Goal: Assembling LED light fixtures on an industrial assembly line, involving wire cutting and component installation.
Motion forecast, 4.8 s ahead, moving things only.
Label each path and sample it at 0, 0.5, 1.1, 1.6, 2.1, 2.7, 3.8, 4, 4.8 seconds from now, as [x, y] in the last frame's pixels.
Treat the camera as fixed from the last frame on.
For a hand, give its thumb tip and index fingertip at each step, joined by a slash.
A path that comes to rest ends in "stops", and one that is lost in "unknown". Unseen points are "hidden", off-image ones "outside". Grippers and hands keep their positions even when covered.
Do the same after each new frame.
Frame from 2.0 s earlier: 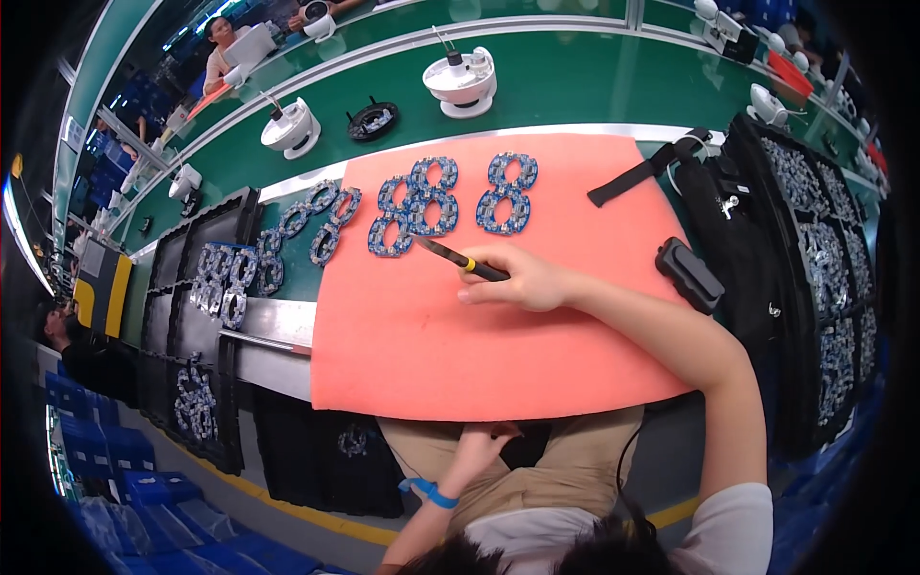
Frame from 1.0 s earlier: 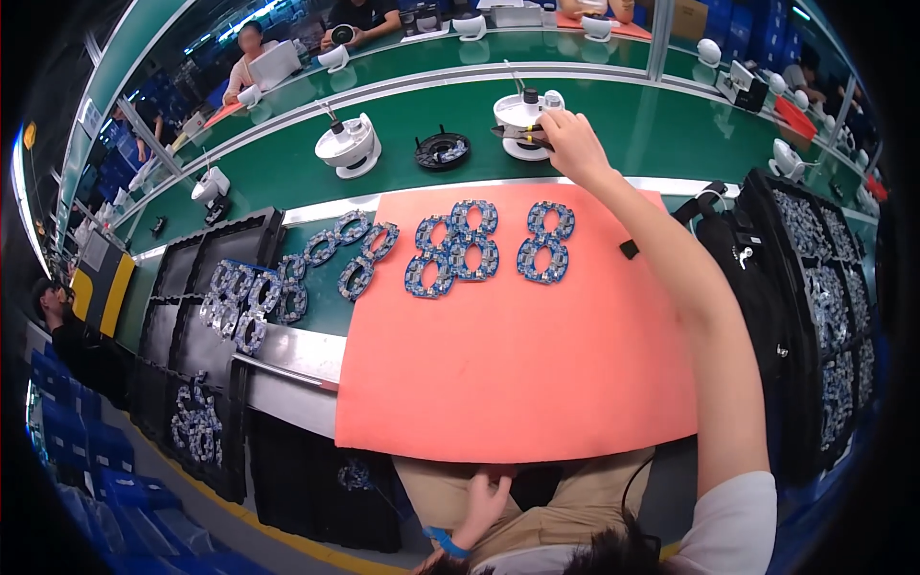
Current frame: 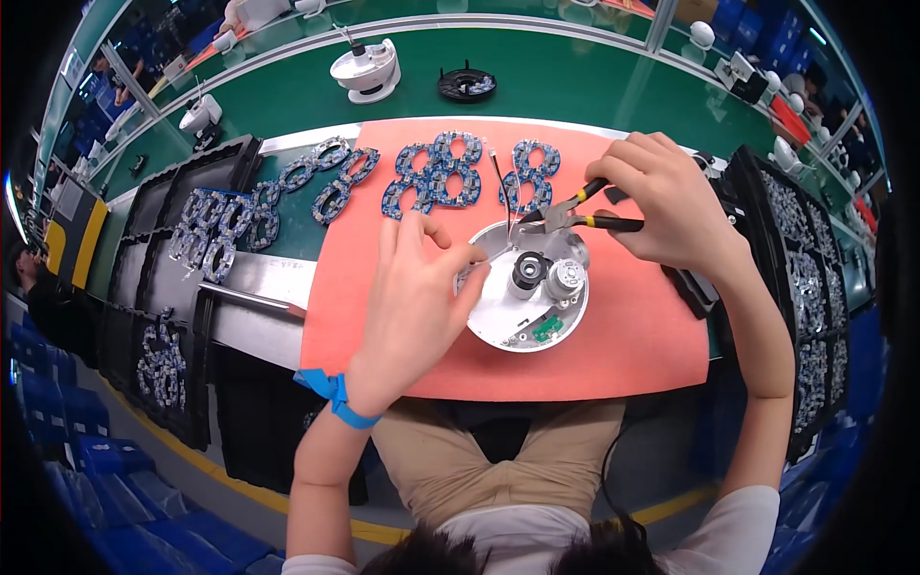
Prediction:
black and yellow cutting pliers: [575, 214] [544, 227] [542, 224] [540, 385] [614, 109] [501, 76] [576, 323] [594, 229] [549, 220]
white round fixture housing with wires: [523, 285] [523, 285] [523, 285] [522, 284] [615, 93] [741, 122] stops
white round fixture housing with wires: [365, 70] [365, 70] [365, 70] [365, 70] [365, 70] [365, 70] [531, 277] [544, 284] [542, 278]
left hand: [473, 275]/[471, 254] [471, 249]/[464, 242] [474, 252]/[461, 245] [414, 282]/[404, 286] [420, 288]/[412, 296] [421, 291]/[411, 297] [500, 280]/[503, 253] [497, 265]/[492, 251] [482, 234]/[474, 226]
right hand: [613, 219]/[605, 184] [583, 224]/[571, 190] [583, 218]/[579, 194] [567, 347]/[552, 330] [626, 123]/[628, 112] [523, 86]/[513, 63] [596, 316]/[595, 281] [611, 242]/[602, 198] [595, 220]/[574, 187]

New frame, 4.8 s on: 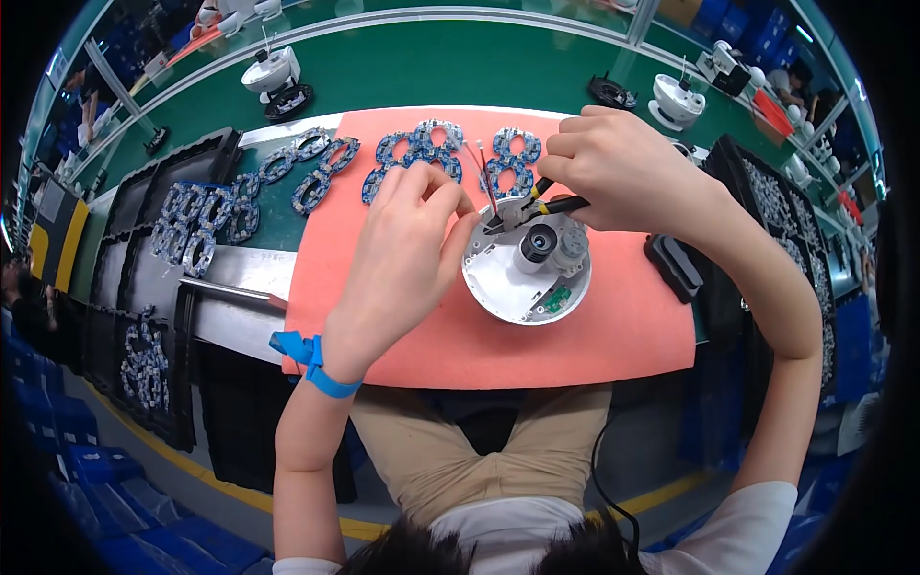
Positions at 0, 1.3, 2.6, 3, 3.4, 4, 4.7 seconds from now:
black and yellow cutting pliers: [532, 206] [555, 86] [511, 173] [498, 111] [385, 57] [395, 45] [539, 320]
white round fixture housing with wires: [526, 263] [565, 72] [626, 76] stops
white round fixture housing with wires: [270, 72] [270, 72] [270, 72] [270, 72] [366, 48] [374, 36] [450, 268]
left hand: [464, 220]/[456, 212] [417, 292]/[410, 287] [508, 404]/[503, 376] [505, 417]/[512, 393] [452, 318]/[451, 313] [458, 321]/[456, 315] [427, 312]/[399, 285]
right hand: [577, 205]/[557, 172] [578, 86]/[576, 79] [524, 182]/[522, 151] [502, 128]/[504, 105] [397, 67]/[392, 50] [409, 47]/[400, 41] [553, 291]/[543, 264]

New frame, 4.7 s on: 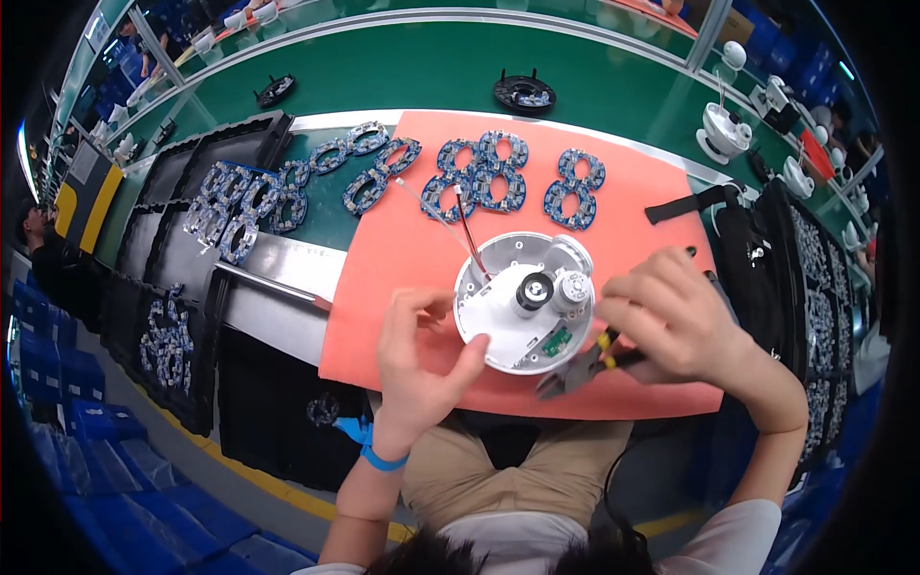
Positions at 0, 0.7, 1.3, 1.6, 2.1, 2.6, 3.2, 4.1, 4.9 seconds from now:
black and yellow cutting pliers: [595, 359] [535, 234] [572, 227] [598, 390] [578, 197] [562, 84] [645, 293] [597, 184] [617, 198]
white round fixture housing with wires: [523, 302] [526, 304] [526, 304] [526, 304] [529, 140] [551, 68] [721, 86] stops
left hand: [480, 334]/[456, 303] [468, 255]/[465, 249] [384, 247]/[383, 241] [468, 423]/[474, 421] [503, 406]/[500, 383] [510, 434]/[515, 424] [620, 324]/[631, 240] [629, 267]/[623, 241] [634, 286]/[621, 248]
right hand: [613, 330]/[610, 304] [567, 229]/[555, 199] [604, 233]/[602, 209] [608, 357]/[599, 335] [586, 183]/[583, 172] [565, 96]/[564, 82] [609, 292]/[617, 277] [647, 236]/[597, 205] [645, 227]/[595, 223]

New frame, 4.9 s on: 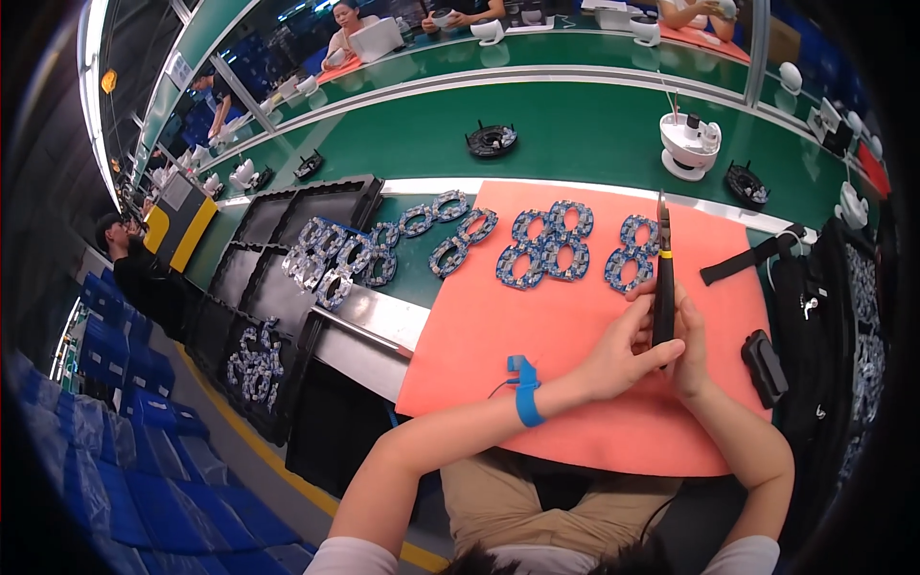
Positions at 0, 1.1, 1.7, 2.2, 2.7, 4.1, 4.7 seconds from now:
black and yellow cutting pliers: [666, 264] [670, 278] [668, 259] [696, 278] [687, 268] [677, 273] [682, 279]
left hand: [678, 348]/[671, 311] [676, 376]/[667, 318] [672, 335]/[660, 319] [669, 326]/[648, 337] [664, 320]/[633, 327] [653, 289]/[635, 313] [655, 300]/[637, 317]
right hand: [689, 292]/[646, 289] [684, 299]/[641, 300] [680, 293]/[634, 296] [683, 285]/[630, 300] [699, 287]/[716, 268] [692, 310]/[690, 347] [689, 313]/[681, 349]

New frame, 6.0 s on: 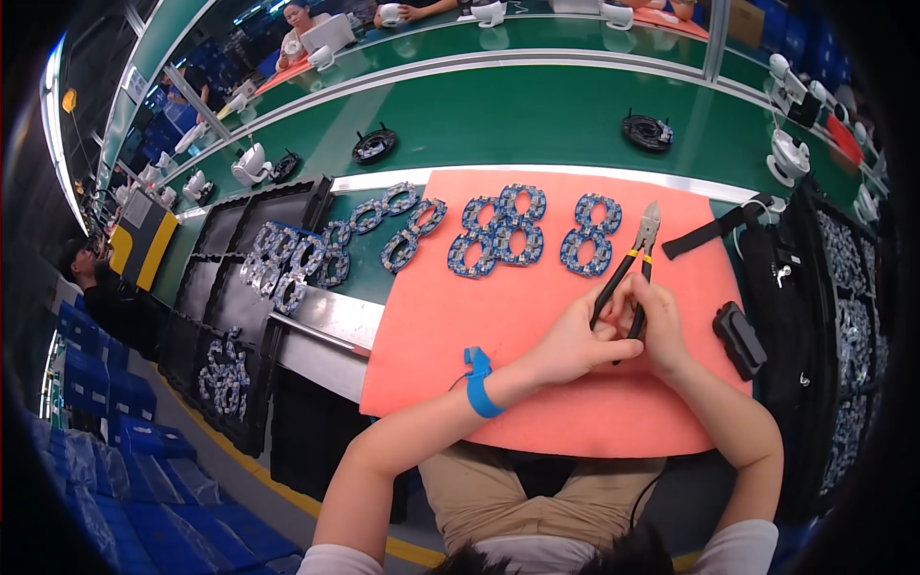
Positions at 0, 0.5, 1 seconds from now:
black and yellow cutting pliers: [638, 259] [619, 248] [631, 250]
left hand: [640, 345]/[619, 318] [630, 324]/[606, 310] [636, 323]/[608, 312]
right hand: [630, 277]/[615, 312] [649, 266]/[612, 313] [645, 282]/[609, 322]

